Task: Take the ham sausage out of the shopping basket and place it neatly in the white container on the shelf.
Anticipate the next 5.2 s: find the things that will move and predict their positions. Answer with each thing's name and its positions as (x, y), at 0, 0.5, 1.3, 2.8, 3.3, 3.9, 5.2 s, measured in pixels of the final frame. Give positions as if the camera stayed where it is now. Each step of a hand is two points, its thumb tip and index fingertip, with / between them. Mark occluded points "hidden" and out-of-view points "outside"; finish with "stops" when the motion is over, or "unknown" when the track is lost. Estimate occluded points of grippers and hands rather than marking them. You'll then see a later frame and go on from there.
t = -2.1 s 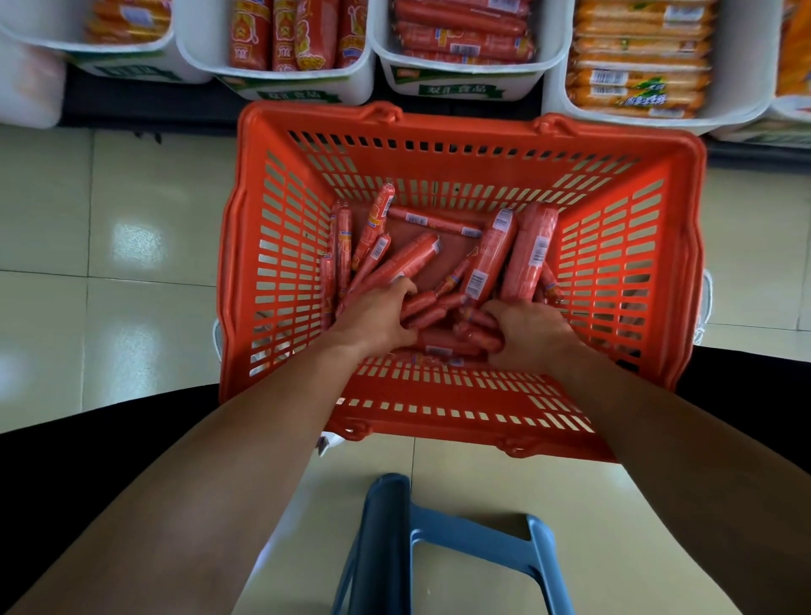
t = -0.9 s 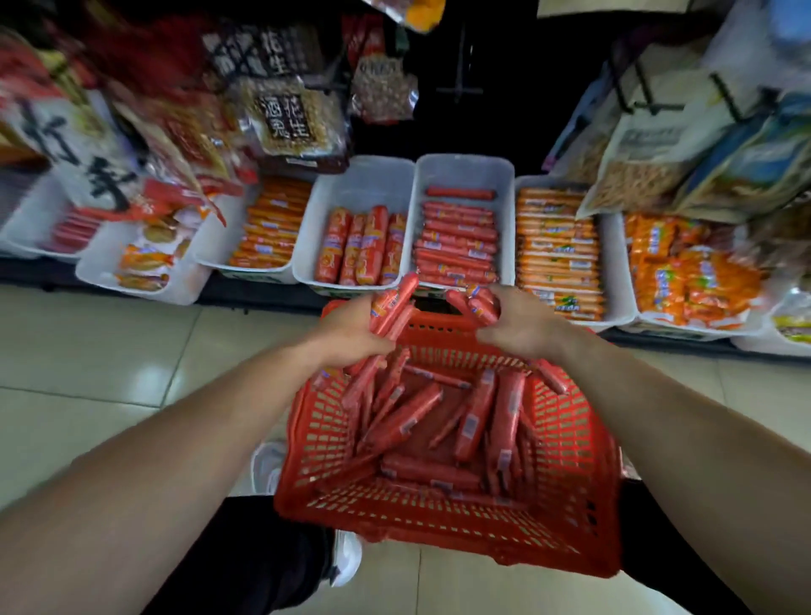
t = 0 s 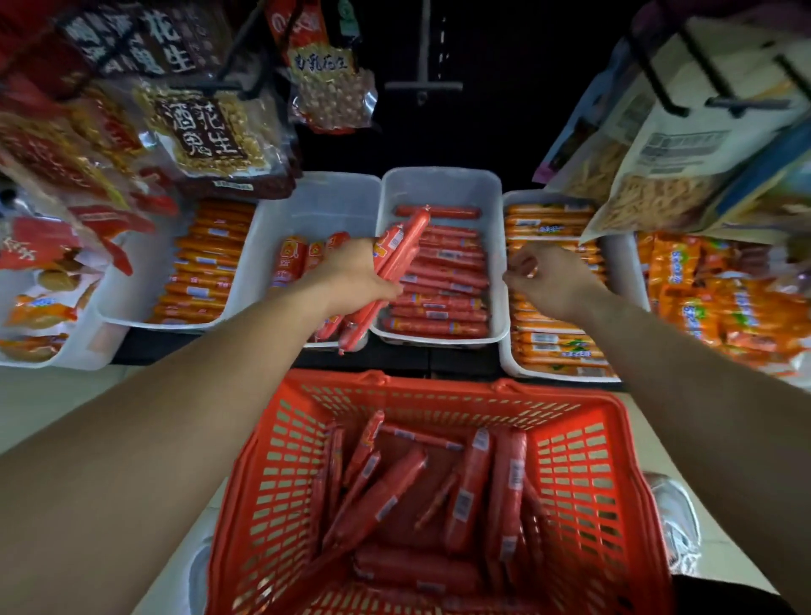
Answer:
bunch of thin red sausages: (384, 279) (459, 303) (448, 274) (439, 286) stops
thick red ham sausage: (384, 496) (384, 496) (384, 496) (407, 505) (362, 505) (259, 326) (312, 285)
thick red ham sausage: (506, 495) (506, 495) (506, 495) (510, 477) (496, 496) (416, 388) (343, 283)
left hand: (400, 293)/(394, 275) (451, 323)/(455, 274) (422, 301)/(422, 283) (415, 534)/(398, 485) (377, 547)/(355, 472) (287, 354)/(256, 325) (296, 404)/(300, 391)
right hand: (504, 274)/(511, 267) (535, 296)/(534, 280) (484, 291)/(484, 289) (488, 500)/(532, 468) (479, 542)/(494, 489) (404, 433)/(426, 368) (449, 392)/(442, 362)

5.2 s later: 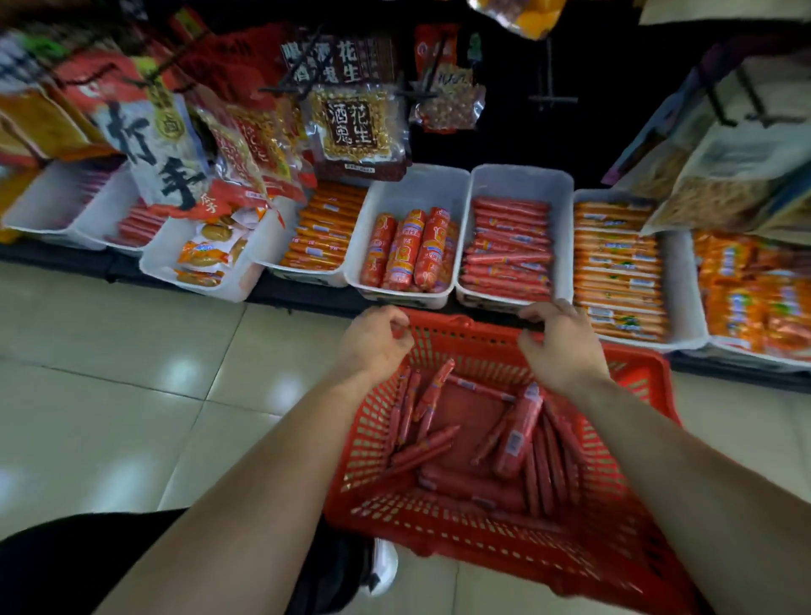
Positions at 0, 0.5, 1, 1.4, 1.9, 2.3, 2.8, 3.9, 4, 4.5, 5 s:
thick red ham sausage: (471, 488) (471, 488) (482, 499) (474, 499) (436, 423) (369, 301) (386, 245) (385, 267) stops
thick red ham sausage: (518, 431) (518, 431) (524, 437) (541, 450) (519, 425) (472, 306) (457, 240) (442, 264) stops
left hand: (407, 336)/(408, 328) (462, 445)/(444, 436) (472, 509)/(465, 478) (477, 523)/(457, 494) (431, 456)/(417, 431) (375, 341)/(355, 328) (378, 257)/(369, 243) (445, 433)/(425, 409) (450, 443)/(418, 396) (443, 410)/(431, 410) (449, 445)/(417, 407)
right hand: (526, 338)/(522, 318) (546, 455)/(552, 440) (505, 445)/(546, 432) (530, 461)/(562, 441) (522, 462)/(533, 428) (464, 348)/(486, 309) (439, 247)/(466, 227) (557, 461)/(586, 446) (545, 458)/(580, 439) (543, 447)/(562, 439) (518, 491)/(570, 447)

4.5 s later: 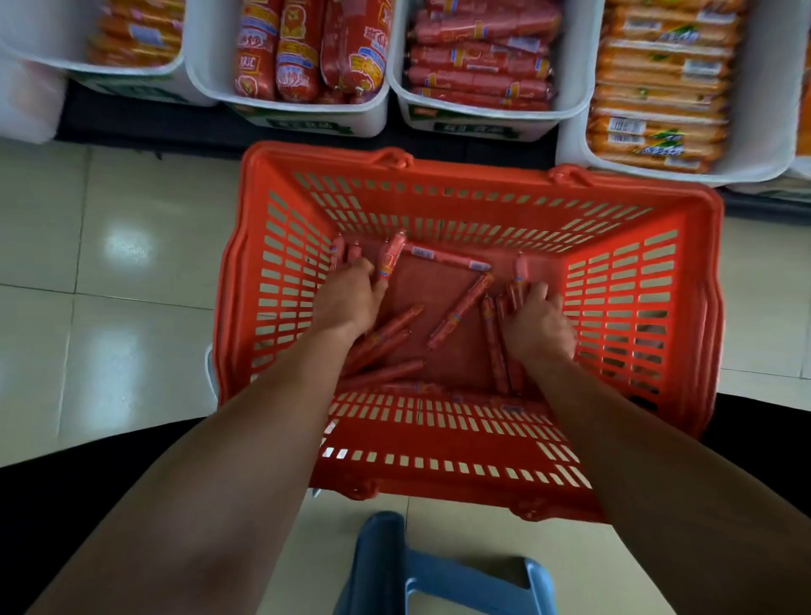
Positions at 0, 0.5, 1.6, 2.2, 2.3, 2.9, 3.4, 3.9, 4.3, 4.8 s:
bunch of thin red sausages: (365, 273) (368, 286) (369, 274) (384, 289) (392, 301) (400, 315) (379, 323) (200, 159) outside outside
bunch of thin red sausages: (511, 327) (504, 325) (473, 299) (444, 303) (444, 313) (459, 326) (493, 329) (689, 134) outside (475, 24)
left hand: (385, 278)/(371, 278) (395, 321)/(350, 277) (396, 273)/(334, 254) (410, 302)/(366, 284) (413, 314)/(385, 295) (423, 332)/(390, 305) (399, 354)/(379, 328) (240, 262)/(232, 176) (231, 94)/outside (278, 73)/(253, 3)
right hand: (510, 311)/(535, 299) (478, 361)/(543, 306) (449, 313)/(490, 291) (422, 324)/(465, 304) (423, 327)/(461, 307) (431, 340)/(455, 333) (475, 350)/(479, 334) (601, 218)/(630, 129) outside (472, 88)/(475, 10)

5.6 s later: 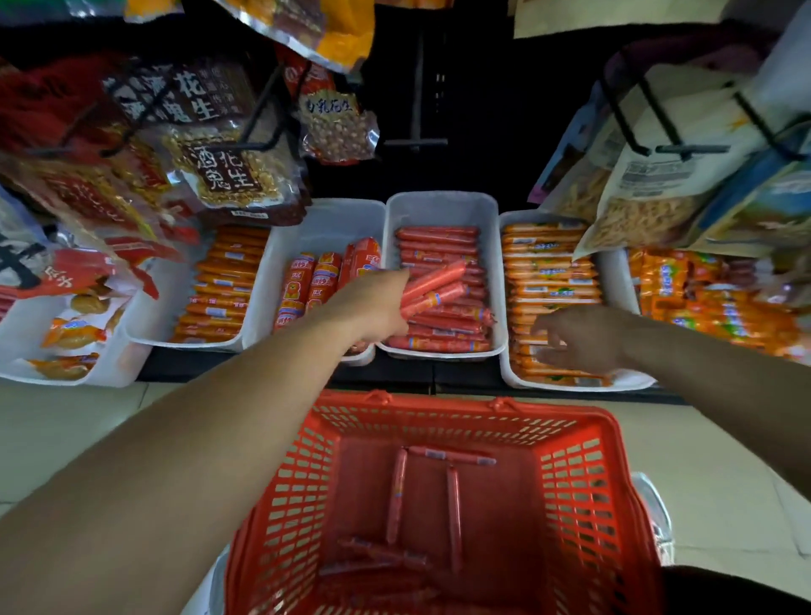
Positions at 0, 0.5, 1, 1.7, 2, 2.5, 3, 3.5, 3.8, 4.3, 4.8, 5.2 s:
bunch of thin red sausages: (416, 294) (461, 278) (448, 282) hidden hidden hidden hidden hidden hidden hidden hidden hidden
bunch of thin red sausages: (378, 567) (378, 567) (378, 567) (395, 564) (401, 572) (411, 570) (384, 533) (380, 488) (392, 482) (354, 484) (354, 498) (328, 474)
bunch of thin red sausages: hidden hidden hidden hidden (488, 534) (467, 511) (451, 469) (480, 501) (448, 524) (388, 564) (451, 544) (515, 490)
left hand: (404, 330)/(411, 299) (451, 303)/(448, 256) (381, 498)/(371, 473) (394, 607)/(384, 536) (404, 610)/(398, 564) (406, 603)/(404, 562) (386, 574)/(377, 519) (395, 506)/(371, 486) (411, 497)/(380, 477) (367, 502)/(352, 475) (367, 522)/(355, 489) (358, 516)/(337, 471)
right hand: (530, 353)/(528, 332) (537, 347)/(532, 330) (488, 484)/(484, 457) outside/(467, 609) (480, 547)/(490, 529) (459, 542)/(473, 511) (461, 493)/(460, 452) (469, 526)/(481, 502) (443, 552)/(443, 531) (384, 595)/(389, 537) (453, 591)/(453, 543) (518, 553)/(515, 479)

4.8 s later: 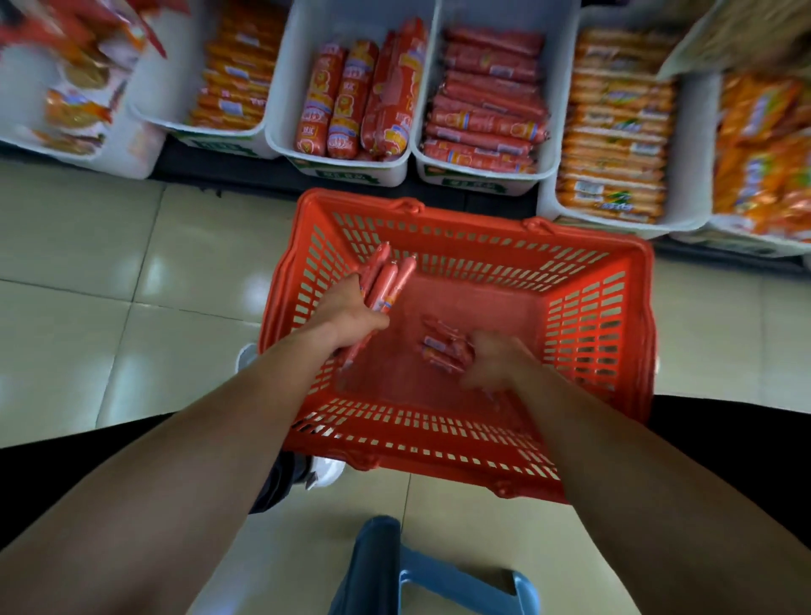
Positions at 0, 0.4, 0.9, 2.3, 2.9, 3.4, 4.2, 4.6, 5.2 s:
bunch of thin red sausages: (376, 299) (364, 238) (331, 36) (527, 16) hidden hidden hidden hidden hidden
bunch of thin red sausages: (461, 355) (554, 288) (546, 29) (517, 85) hidden hidden hidden hidden hidden
left hand: (388, 321)/(376, 294) (394, 280)/(372, 240) (375, 106)/(357, 65) (518, 73)/(532, 10) (520, 46)/(517, 8) (512, 54)/(513, 23) (536, 17)/outside (517, 30)/outside (518, 21)/outside
right hand: (460, 386)/(463, 354) (549, 335)/(555, 279) (535, 79)/(549, 22) (583, 144)/(579, 117) (532, 93)/(545, 41) (540, 68)/(546, 35) (549, 86)/(560, 39) (548, 89)/(560, 40) (534, 84)/(554, 34)

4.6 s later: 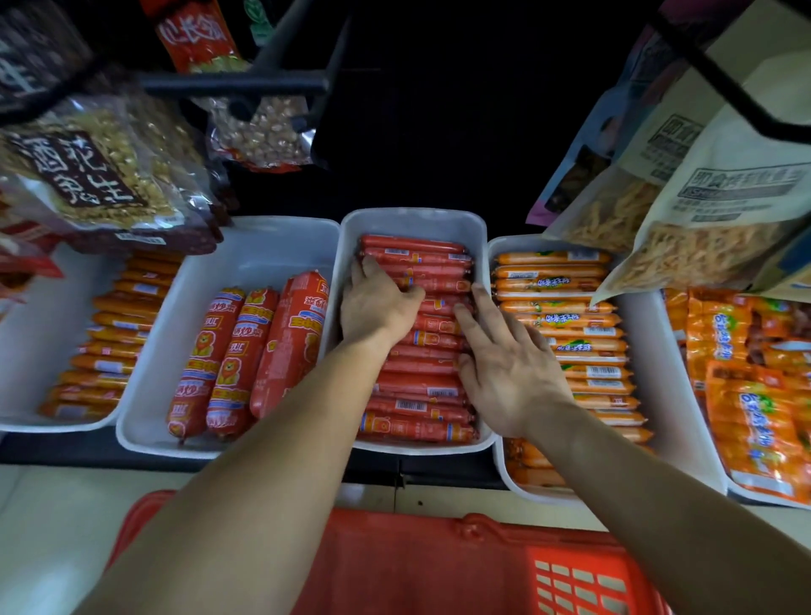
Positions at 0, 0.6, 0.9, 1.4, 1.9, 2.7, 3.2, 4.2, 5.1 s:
left hand: (419, 282)/(370, 257) (417, 277)/(391, 248) (402, 325)/(397, 276) (396, 305)/(404, 258) (306, 429)/(327, 391) (292, 437)/(322, 409) (293, 435)/(320, 409) (401, 283)/(371, 257) (409, 264)/(372, 231)
right hand: (458, 351)/(460, 299) (440, 350)/(454, 292) (424, 325)/(447, 271) (448, 322)/(439, 268) (386, 405)/(366, 366) (328, 420)/(332, 391) (349, 393)/(342, 351) (420, 303)/(419, 258) (412, 299)/(424, 250)

